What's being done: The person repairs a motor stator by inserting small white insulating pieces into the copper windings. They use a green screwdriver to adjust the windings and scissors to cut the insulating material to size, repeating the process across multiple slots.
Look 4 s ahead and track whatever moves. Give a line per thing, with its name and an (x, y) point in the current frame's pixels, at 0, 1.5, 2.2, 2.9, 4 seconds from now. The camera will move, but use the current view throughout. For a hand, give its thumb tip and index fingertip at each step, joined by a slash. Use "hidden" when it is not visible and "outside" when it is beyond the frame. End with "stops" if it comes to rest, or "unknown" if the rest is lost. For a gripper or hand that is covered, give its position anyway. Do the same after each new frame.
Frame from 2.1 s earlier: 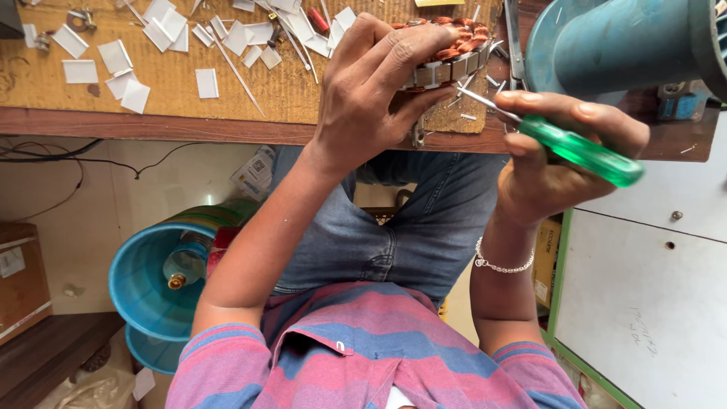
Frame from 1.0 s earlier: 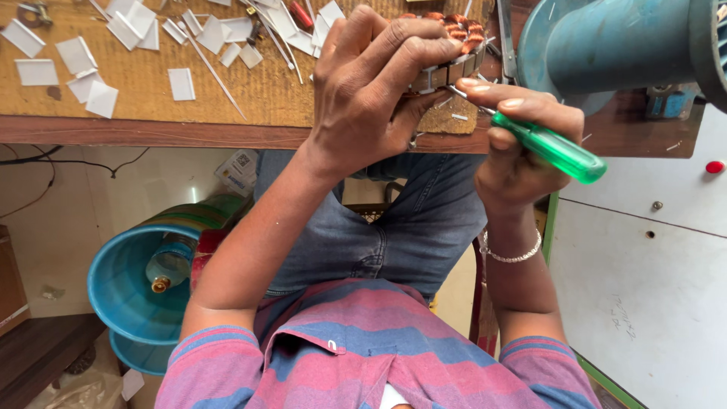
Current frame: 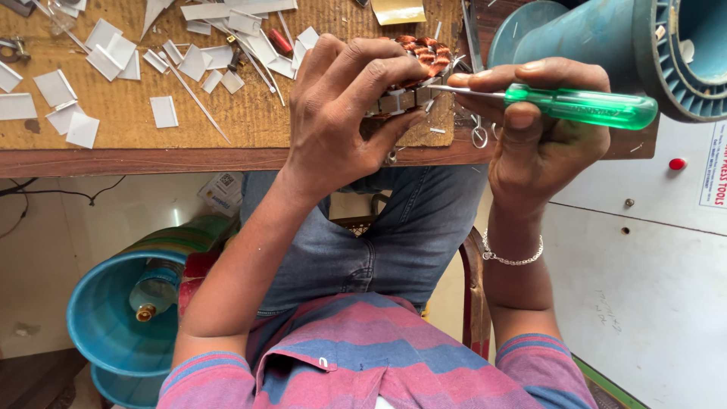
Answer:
copper-wound motor stator: (403, 75) (406, 74) (407, 73) (415, 75) (401, 90)
green screwdriver: (543, 102) (530, 118) (506, 137) (520, 81) (540, 108)
left hand: (420, 114)/(418, 67) (415, 112)/(404, 27) (433, 112)/(410, 12) (433, 110)/(443, 60) (412, 129)/(410, 54)
right hand: (524, 113)/(536, 64) (495, 128)/(518, 76) (473, 128)/(499, 99) (479, 88)/(495, 52) (521, 119)/(520, 87)

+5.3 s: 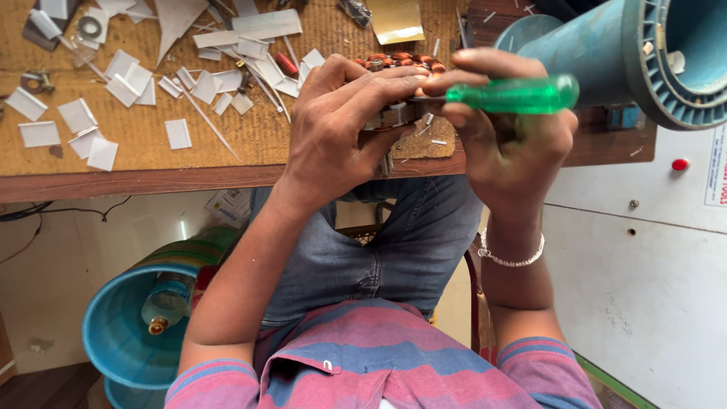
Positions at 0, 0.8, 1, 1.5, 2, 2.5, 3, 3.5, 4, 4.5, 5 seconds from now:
copper-wound motor stator: (395, 89) (398, 93) (398, 92) (397, 84) (399, 87) (403, 85) (402, 95) (400, 93) (406, 87) (410, 92) (416, 89)
green screwdriver: (494, 97) (517, 157) (499, 146) (474, 157) (480, 150) (480, 159) (532, 139) (504, 165) (536, 124) (437, 172) hidden
left hand: (411, 128)/(417, 81) (407, 128)/(416, 78) (412, 129)/(417, 81) (410, 124)/(417, 76) (412, 124)/(418, 78) (415, 121)/(425, 76) (394, 144)/(397, 85) (398, 134)/(399, 77) (392, 127)/(398, 83) (402, 131)/(410, 77) (399, 134)/(415, 76)
right hand: (445, 98)/(467, 59) (491, 160)/(511, 119) (471, 151)/(488, 115) (443, 151)/(462, 131) (460, 149)/(473, 126) (460, 157)/(478, 132) (530, 146)/(522, 122) (514, 176)/(513, 140) (543, 171)/(534, 143) (420, 157)/(419, 145) (414, 149)/(411, 132)

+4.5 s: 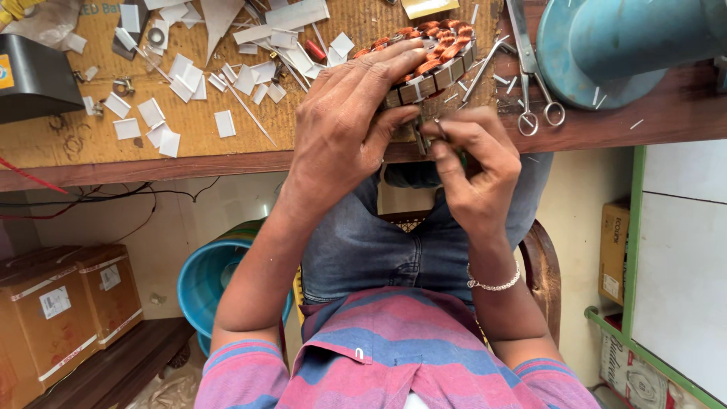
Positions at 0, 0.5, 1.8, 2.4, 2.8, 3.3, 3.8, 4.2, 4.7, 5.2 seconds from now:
copper-wound motor stator: (418, 62) (425, 57) (430, 57) (436, 56) (434, 58) (432, 60) (432, 54) (429, 56) (427, 54) (435, 51)
green screwdriver: (457, 152) hidden hidden hidden hidden hidden hidden hidden (466, 153) (480, 124)
thin white insulation sliver: hidden hidden (427, 111) (445, 110) (434, 107) (434, 105) (437, 102) (441, 100) (443, 93) (451, 87)
left hand: (413, 107)/(415, 45) (410, 110)/(420, 42) (424, 109)/(434, 57) (429, 111)/(437, 51) (429, 109)/(439, 56) (428, 110)/(437, 60) (428, 106)/(437, 55) (423, 104)/(439, 53) (430, 98)/(447, 43) (437, 93)/(440, 16)
right hand: (437, 135)/(437, 122) (433, 127)/(431, 108) (431, 128)/(432, 103) (444, 124)/(444, 99) (437, 122)/(436, 99) (436, 119)/(434, 105) (439, 117)/(439, 99) (444, 111)/(442, 98) (446, 103)/(455, 90) (452, 98)/(461, 87)

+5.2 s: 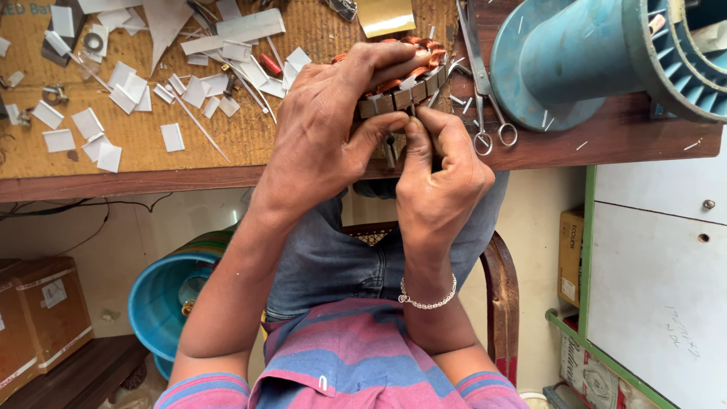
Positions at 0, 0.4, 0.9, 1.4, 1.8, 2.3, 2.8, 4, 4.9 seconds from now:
copper-wound motor stator: (395, 77) (369, 86) (361, 81) (359, 72) (347, 65) (375, 155) outside outside (343, 91)
green screwdriver: (443, 144) (453, 120) (467, 85) (462, 73) (459, 64) stops
left hand: (399, 117)/(399, 45) (384, 123)/(379, 56) (368, 111)/(359, 78) (356, 92)/(361, 74) (330, 97)/(345, 81) (347, 190)/(366, 164) outside (382, 405)/outside (345, 113)/(321, 77)
right hand: (415, 122)/(422, 111) (429, 133)/(430, 137) (406, 78)/(409, 48) (416, 96)/(431, 65) (452, 68)/(447, 51) (421, 193)/(416, 152) (492, 344)/(496, 335) (546, 360)/(543, 359) (502, 357)/(503, 360)

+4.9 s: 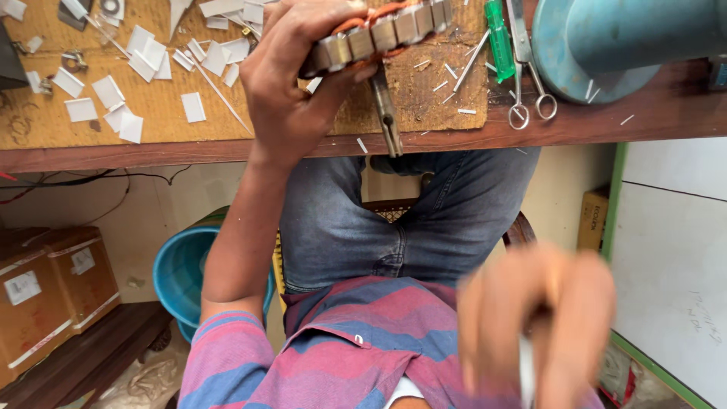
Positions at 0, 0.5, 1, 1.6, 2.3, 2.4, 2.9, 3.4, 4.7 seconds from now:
copper-wound motor stator: (373, 34) (389, 63) (362, 78) stops
steel scissors: (521, 48) (521, 48) (521, 48) (521, 48) (515, 97) (521, 107) (507, 163) (462, 189) (598, 199)
folded white insulating piece: (526, 366) (495, 129) (433, 183) (452, 174) (444, 178) (450, 182) (474, 168) (466, 156) (471, 171)
left hand: (371, 65)/(347, 19) (363, 88)/(368, 37) (428, 179)/(432, 165) (449, 176)/(445, 175) (436, 178)/(445, 156) (441, 182)/(451, 169) (463, 164)/(469, 151) (460, 151)/(464, 144) (462, 175)/(457, 175)
right hand: (555, 331)/(548, 337) (501, 137)/(499, 122) (444, 179)/(432, 120) (448, 161)/(454, 165) (524, 139)/(537, 124) (521, 159)/(547, 128) (457, 245)/(458, 205) (440, 288)/(419, 228) (487, 188)/(516, 163)

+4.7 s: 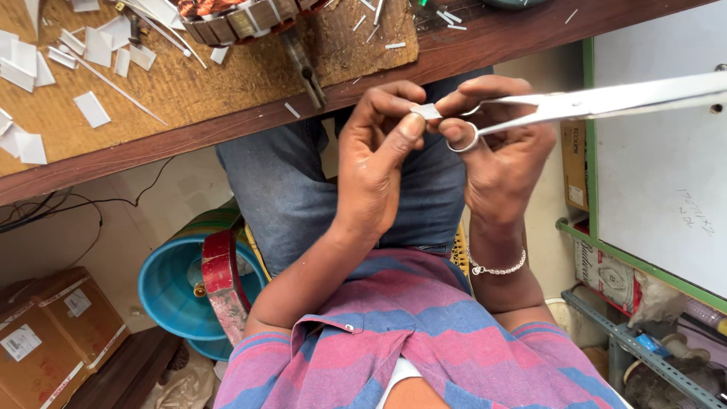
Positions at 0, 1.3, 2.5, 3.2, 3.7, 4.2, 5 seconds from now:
steel scissors: (574, 106) (405, 150) hidden (428, 143) (428, 143) (433, 171) (101, 120)
folded white insulating piece: (426, 111) (392, 110) (390, 116) (407, 80) (414, 86) (464, 51) (397, 128)
left hand: (417, 118)/(413, 121) (380, 99)/(380, 91) (370, 115)/(379, 112) (397, 88)/(403, 78) (403, 99)/(406, 83) (421, 185)/(419, 156) (251, 168)/(209, 138)
right hand: (447, 125)/(474, 89) (405, 250)/(374, 197) unknown

